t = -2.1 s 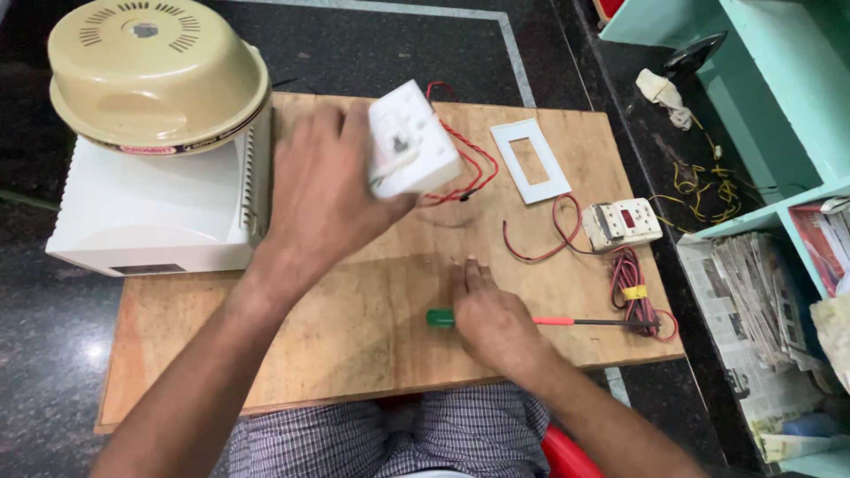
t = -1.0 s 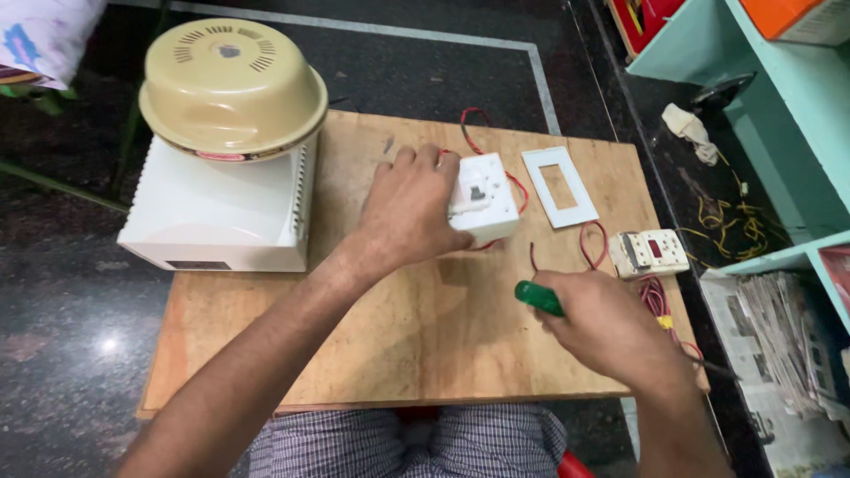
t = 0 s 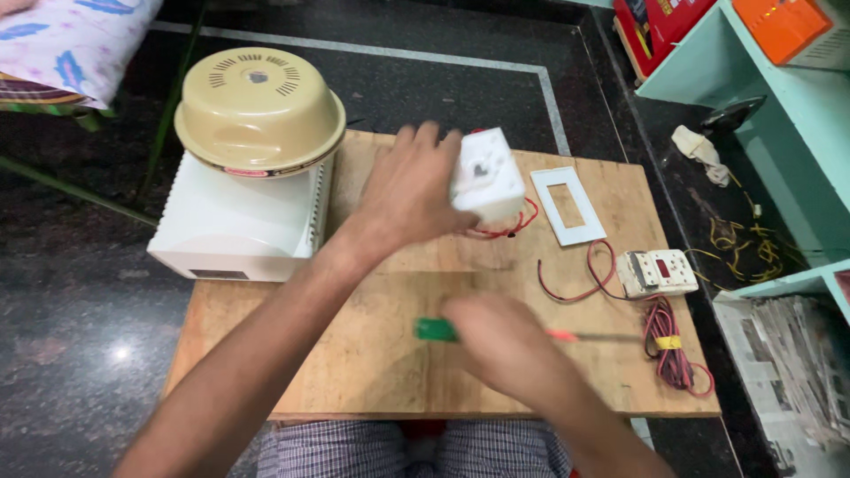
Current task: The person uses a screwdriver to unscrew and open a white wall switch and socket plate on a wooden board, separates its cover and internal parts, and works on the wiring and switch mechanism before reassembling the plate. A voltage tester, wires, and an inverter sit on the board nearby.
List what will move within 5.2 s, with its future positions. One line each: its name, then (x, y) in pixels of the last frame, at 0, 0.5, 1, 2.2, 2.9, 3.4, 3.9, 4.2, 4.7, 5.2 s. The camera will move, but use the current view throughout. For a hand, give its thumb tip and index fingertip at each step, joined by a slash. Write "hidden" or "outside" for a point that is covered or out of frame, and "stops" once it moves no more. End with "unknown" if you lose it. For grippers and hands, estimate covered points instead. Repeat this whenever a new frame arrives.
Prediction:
white switch and socket box with red wires: (465, 179) (438, 281) (436, 224) (445, 268) stops
green-handled screwdriver: (534, 333) (688, 285) (564, 272) (642, 197) (605, 206) (600, 209) (606, 225) (612, 232) (606, 234) (602, 223)
left hand: (466, 227)/(453, 155) (447, 327)/(462, 237) (441, 278)/(453, 173) (485, 314)/(478, 225) (478, 314)/(479, 241) (478, 316)/(478, 239) (376, 233)/(380, 208) (412, 291)/(387, 228) (430, 308)/(405, 222) (476, 318)/(476, 245)
right hand: (456, 337)/(449, 319) (658, 248)/(642, 216) (500, 250)/(500, 246) (817, 141)/(717, 144) (744, 124)/(667, 162) (739, 125)/(663, 162) (762, 156)/(684, 185) (780, 175)/(697, 203) (774, 179)/(690, 204) (756, 163)/(671, 194)

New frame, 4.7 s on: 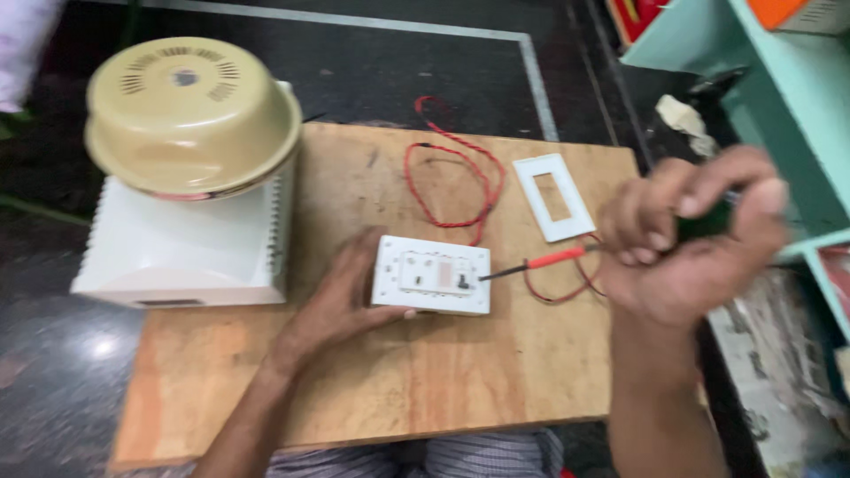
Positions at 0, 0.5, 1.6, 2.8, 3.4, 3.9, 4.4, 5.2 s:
white switch and socket box with red wires: (432, 276) (428, 276) (423, 237) (429, 276) stops
green-handled screwdriver: (598, 246) (594, 240) (721, 272) (702, 277) (606, 244) (594, 240) (594, 226) (570, 208)
left hand: (412, 314)/(380, 223) (461, 320)/(458, 244) (406, 170)/(448, 190) (463, 321)/(455, 235) stops
right hand: (786, 192)/(690, 214) (771, 179)/(671, 208) outside outside (791, 202)/(694, 205) (769, 176)/(674, 196) (762, 134)/(670, 172) (719, 113)/(647, 145)

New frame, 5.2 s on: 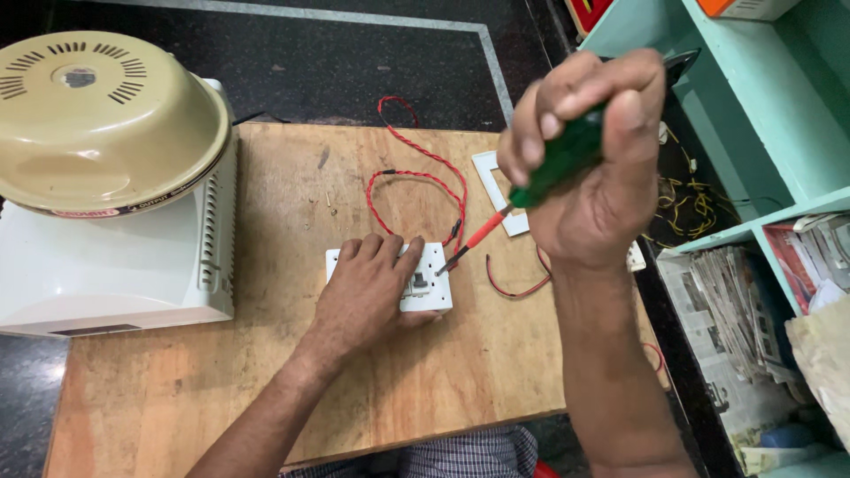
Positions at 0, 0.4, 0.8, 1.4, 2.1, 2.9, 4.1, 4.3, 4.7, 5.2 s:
white switch and socket box with red wires: (389, 279) (389, 279) (391, 284) (391, 284) (391, 284) (377, 233) (376, 231) (373, 230) (364, 230) (365, 235)
green-handled screwdriver: (515, 202) (510, 191) (511, 209) (503, 210) (503, 182) (473, 118) (479, 122) (526, 117) (630, 198) (592, 218)
left hand: (433, 319)/(415, 238) (440, 280)/(424, 227) (465, 265)/(473, 259) (460, 269)/(461, 261) (447, 259)/(453, 245) (424, 199)/(429, 175) (416, 215)/(421, 210) (412, 214)/(416, 214) (403, 218)/(402, 212) (398, 223)/(407, 206)
right hand: (655, 97)/(589, 132) (649, 104)/(571, 112) (578, 164)/(545, 134) (485, 233)/(477, 212) (482, 215)/(478, 190) (450, 144)/(450, 127) (463, 152)/(456, 130) (498, 150)/(494, 126) (577, 222)/(576, 200) (550, 244)/(548, 224)

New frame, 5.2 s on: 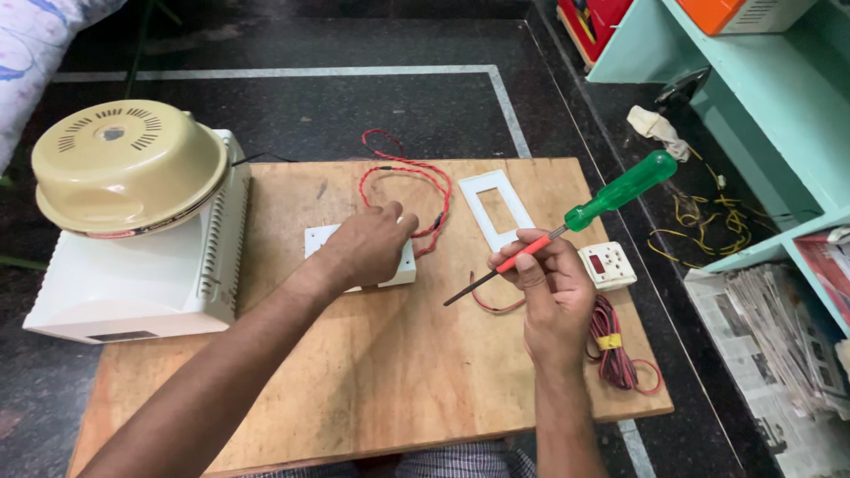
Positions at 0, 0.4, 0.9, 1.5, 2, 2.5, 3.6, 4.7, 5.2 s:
green-handled screwdriver: (562, 230) (547, 233) (536, 235) (535, 238) (534, 240) (530, 241) (445, 243) (438, 238) (437, 238)
left hand: (393, 245)/(402, 230) (401, 247)/(412, 232) (405, 246)/(413, 231) (406, 250)/(416, 233) (405, 248)/(414, 233) (407, 248)/(417, 234) (414, 245)/(420, 229) stops
right hand: (522, 256)/(522, 238) (509, 261)/(507, 243) (499, 263)/(499, 245) (498, 266)/(497, 248) (497, 268)/(494, 251) (494, 271)/(491, 253) (407, 283)/(403, 232) (405, 282)/(407, 246) (404, 284)/(403, 241)

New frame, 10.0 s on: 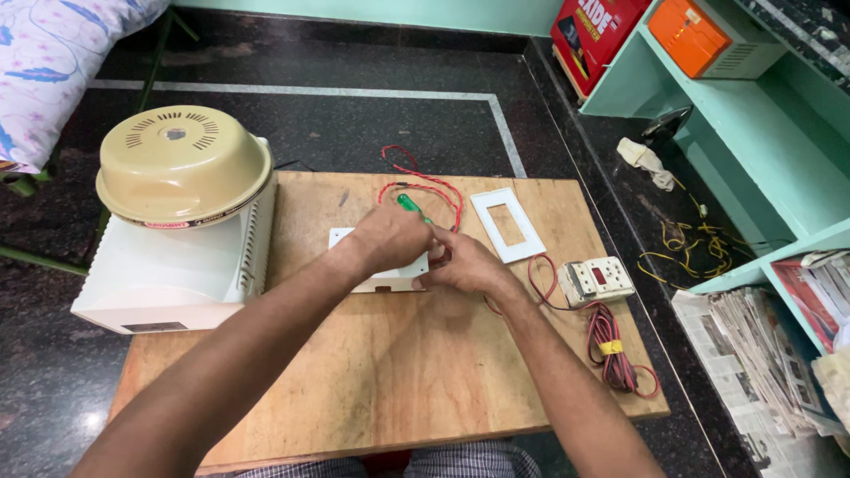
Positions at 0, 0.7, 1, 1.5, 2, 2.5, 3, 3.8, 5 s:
white switch and socket box with red wires: (379, 260) (377, 262) (377, 262) (377, 262) (390, 260) (404, 266) stops
green-handled screwdriver: (446, 247) (451, 233) (523, 189) (556, 206) (412, 136) (356, 169) (367, 178) (372, 185) (325, 182)
left hand: (426, 249)/(419, 247) (418, 221)/(418, 217) (455, 245)/(459, 246) (469, 265)/(464, 259) (378, 294)/(345, 221) (392, 303)/(361, 238) stops
right hand: (418, 290)/(412, 246) (439, 259)/(438, 203) (516, 207)/(510, 192) (544, 198)/(548, 175) (407, 101)/(409, 99) (350, 106)/(363, 101) (393, 95)/(385, 123) (404, 111)/(391, 142) (351, 87)/(333, 123)

